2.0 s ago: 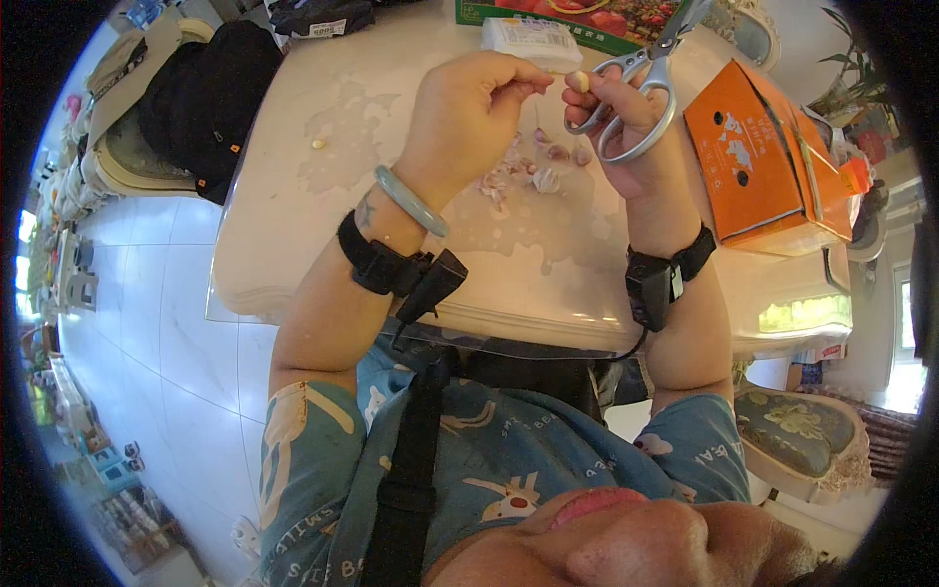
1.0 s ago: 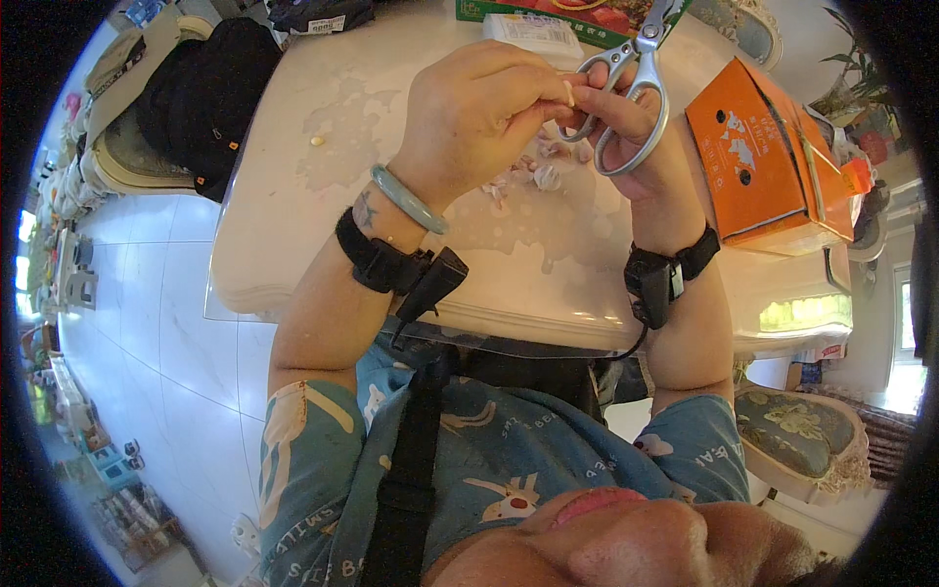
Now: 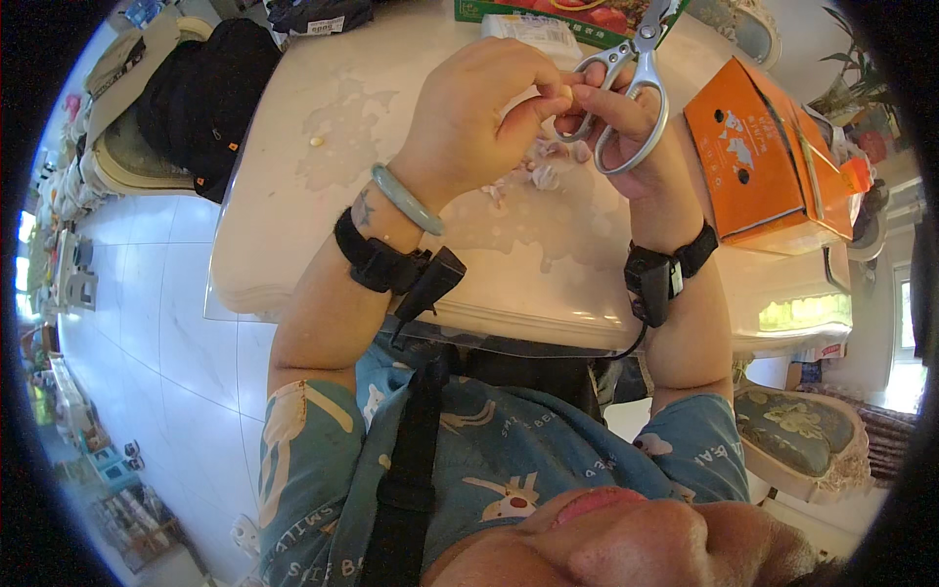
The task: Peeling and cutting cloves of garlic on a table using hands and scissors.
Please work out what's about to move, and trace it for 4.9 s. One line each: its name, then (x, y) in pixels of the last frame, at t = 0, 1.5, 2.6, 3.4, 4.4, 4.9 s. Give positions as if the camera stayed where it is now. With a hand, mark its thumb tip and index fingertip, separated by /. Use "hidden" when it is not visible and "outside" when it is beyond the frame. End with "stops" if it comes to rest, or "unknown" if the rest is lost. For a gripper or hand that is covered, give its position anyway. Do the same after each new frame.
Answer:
silver kitchen scissors: (641, 65) (643, 65) (650, 65) (649, 65) (581, 71) (597, 68)
pale garlic clove: (568, 94) (569, 87) (571, 85) (568, 83) (488, 32) (485, 11)
left hand: (555, 98)/(551, 91) (546, 91)/(554, 80) (551, 93)/(556, 79) (544, 85)/(555, 72) (493, 32)/(512, 26) (466, 13)/(498, 3)
right hand: (584, 92)/(593, 86) (582, 80)/(586, 83) (597, 82)/(593, 71) (587, 81)/(595, 69) (570, 113)/(618, 64) (590, 110)/(638, 85)

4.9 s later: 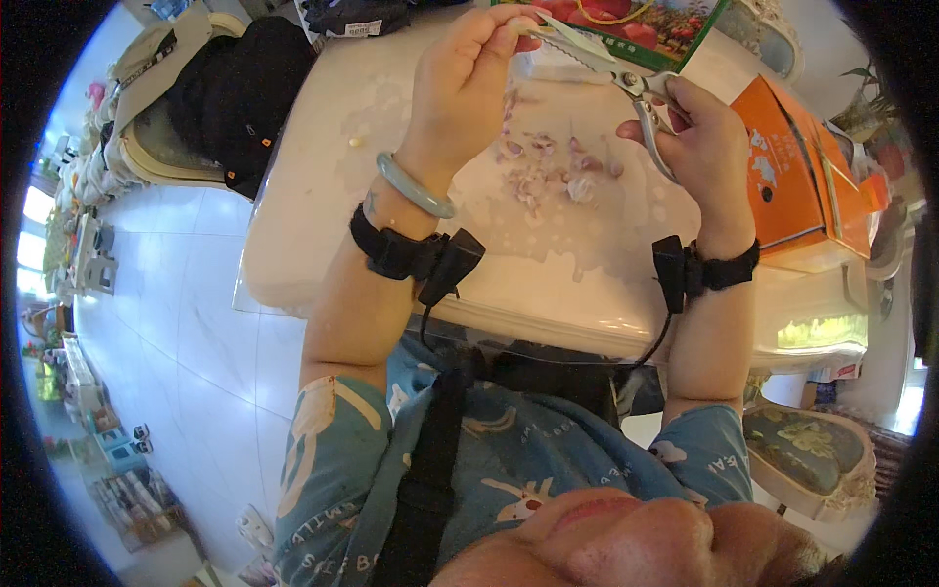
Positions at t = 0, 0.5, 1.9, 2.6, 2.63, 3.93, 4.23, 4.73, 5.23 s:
silver kitchen scissors: (629, 84) (626, 88) (628, 90) (629, 90) (629, 91) (621, 82) (610, 83) stops
pale garlic clove: (525, 25) (520, 25) (518, 22) (517, 21) (517, 21) (522, 18) (525, 39) (508, 26) (501, 21)
left hand: (507, 26)/(537, 18) (507, 36)/(531, 28) (503, 30)/(534, 19) (495, 31)/(531, 20) (497, 31)/(533, 19) (501, 28)/(534, 9) (499, 29)/(528, 31) (478, 21)/(521, 25) (468, 16)/(508, 12)
right hand: (622, 126)/(668, 102) (615, 132)/(660, 117) (609, 133)/(661, 125) (614, 130)/(673, 127) (614, 131)/(672, 127) (602, 126)/(655, 116) (589, 126)/(637, 118) (600, 123)/(654, 110) (607, 122)/(655, 108)

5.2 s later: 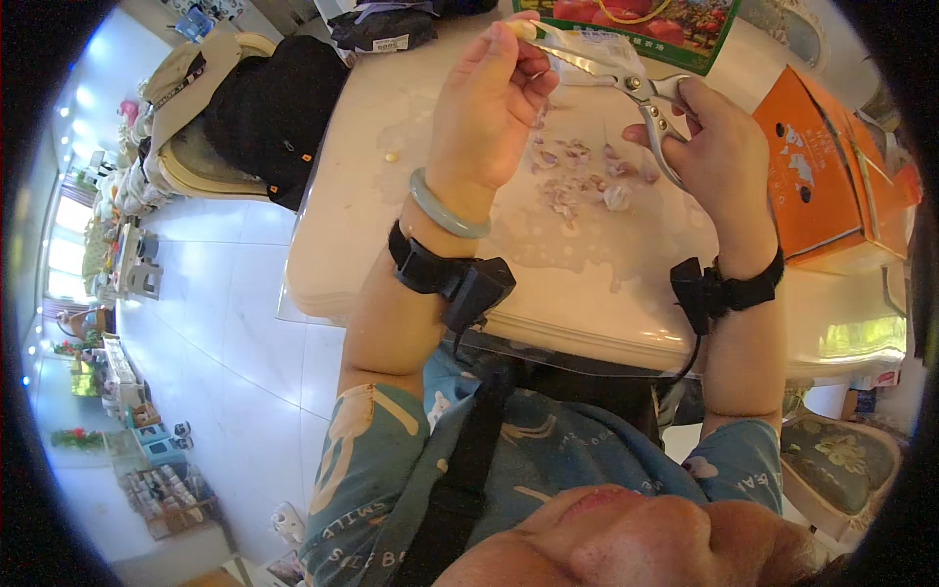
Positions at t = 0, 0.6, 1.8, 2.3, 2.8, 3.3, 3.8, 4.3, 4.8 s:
silver kitchen scissors: (638, 88) (630, 95) (698, 93) (708, 90) (699, 89) (689, 92) (703, 94) (704, 92) (692, 91)
pale garlic clove: (521, 29) (514, 30) (611, 100) (631, 99) (628, 106) (618, 112) (633, 108) (637, 115) (627, 117)
left hand: (486, 28)/(527, 20) (490, 29)/(529, 17) (590, 81)/(607, 91) (614, 101)/(613, 97) (615, 109)/(617, 96) (605, 97)/(602, 81) (529, 579)/(512, 566) (628, 164)/(632, 114) (615, 116)/(614, 106)
right hand: (638, 125)/(685, 109) (625, 140)/(676, 126) (644, 116)/(662, 104) (650, 98)/(657, 94) (642, 103)/(647, 100) (635, 110)/(638, 104) (648, 109)/(637, 97) (656, 117)/(645, 104) (635, 119)/(642, 112)

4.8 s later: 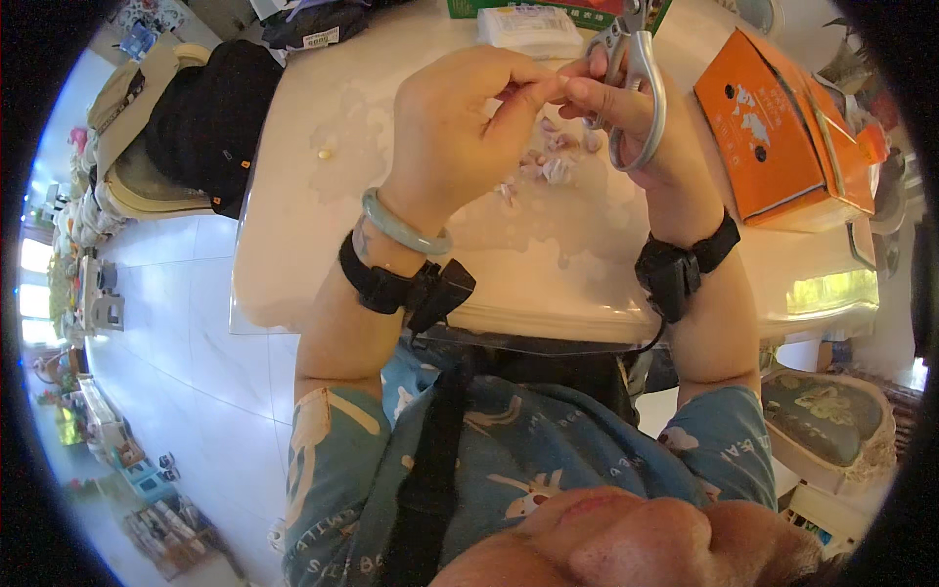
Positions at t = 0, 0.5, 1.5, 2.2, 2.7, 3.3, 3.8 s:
left hand: (547, 85)/(546, 75) (536, 73)/(532, 68) (556, 79)/(554, 63) (548, 90)/(544, 75) (547, 87)/(561, 56) (558, 95)/(587, 70) (544, 83)/(568, 62)

